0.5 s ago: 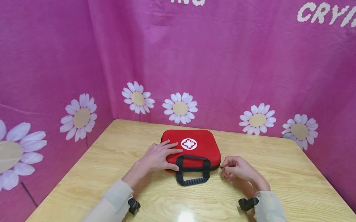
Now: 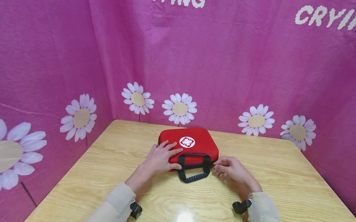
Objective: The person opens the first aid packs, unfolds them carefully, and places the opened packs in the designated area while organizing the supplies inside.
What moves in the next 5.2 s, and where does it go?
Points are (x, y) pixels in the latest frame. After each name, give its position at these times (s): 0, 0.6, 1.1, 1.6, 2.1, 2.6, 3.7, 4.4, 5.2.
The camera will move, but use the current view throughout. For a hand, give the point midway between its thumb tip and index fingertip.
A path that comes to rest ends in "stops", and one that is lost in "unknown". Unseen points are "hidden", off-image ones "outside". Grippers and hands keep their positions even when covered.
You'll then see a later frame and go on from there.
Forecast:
red first aid kit: (188, 150) (185, 152) (186, 149) (187, 149) (184, 148) (186, 148) (188, 146) (184, 149) (180, 147)
left hand: (184, 157) (179, 162) (190, 161) (184, 159) (189, 157) (182, 156) (189, 156) (185, 162) (187, 157)
right hand: (215, 166) (216, 162) (204, 170) (209, 166) (210, 168) (214, 164) (209, 167) stops

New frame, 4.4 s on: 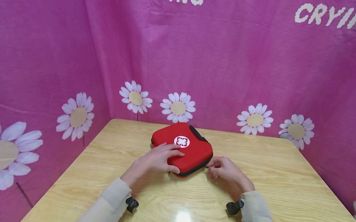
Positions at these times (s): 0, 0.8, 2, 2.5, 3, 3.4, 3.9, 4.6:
red first aid kit: (182, 149) (179, 146) (179, 145) (185, 151) (187, 154) (191, 153) (190, 152) (192, 156)
left hand: (183, 161) (185, 157) (193, 153) (188, 162) (192, 166) (177, 157) (194, 160) (183, 161)
right hand: (209, 167) (208, 167) (203, 164) (212, 150) (211, 154) (211, 156) (207, 157) (210, 153)

